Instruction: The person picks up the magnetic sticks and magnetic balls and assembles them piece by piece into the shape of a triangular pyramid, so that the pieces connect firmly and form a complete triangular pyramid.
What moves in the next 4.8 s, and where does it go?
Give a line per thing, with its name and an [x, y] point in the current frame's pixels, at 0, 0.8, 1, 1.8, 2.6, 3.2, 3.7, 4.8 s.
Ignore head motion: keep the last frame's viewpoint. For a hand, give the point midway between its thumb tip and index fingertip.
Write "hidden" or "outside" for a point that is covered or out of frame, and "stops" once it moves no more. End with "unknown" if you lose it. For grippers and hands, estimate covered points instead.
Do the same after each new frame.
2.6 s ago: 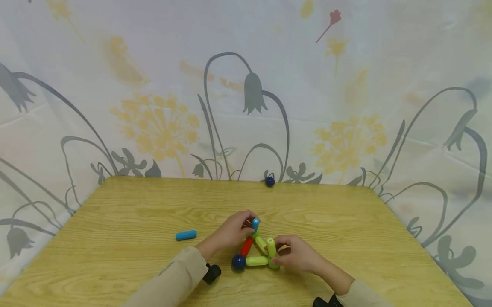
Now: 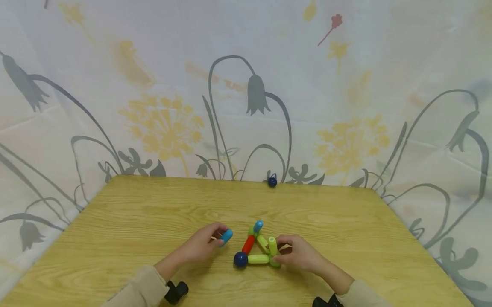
light blue magnetic stick: [226, 237] [251, 247] stops
dark blue magnetic ball: [272, 182] [272, 182] [272, 182] [272, 182] [272, 182] [273, 190] [272, 213] [258, 225]
left hand: [230, 235] [256, 244] [255, 247] [251, 247] [251, 250] [250, 250] [250, 250] [254, 248]
right hand: [272, 252] [271, 252] [270, 252] [280, 230] [278, 189] [275, 189] [272, 214] [258, 227]

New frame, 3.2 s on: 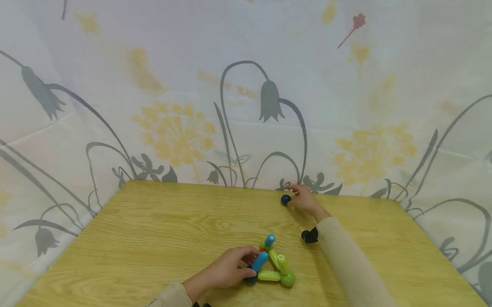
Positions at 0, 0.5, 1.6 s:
dark blue magnetic ball: [286, 200] [285, 226] [270, 242]
right hand: [288, 197] [285, 225] [270, 240]

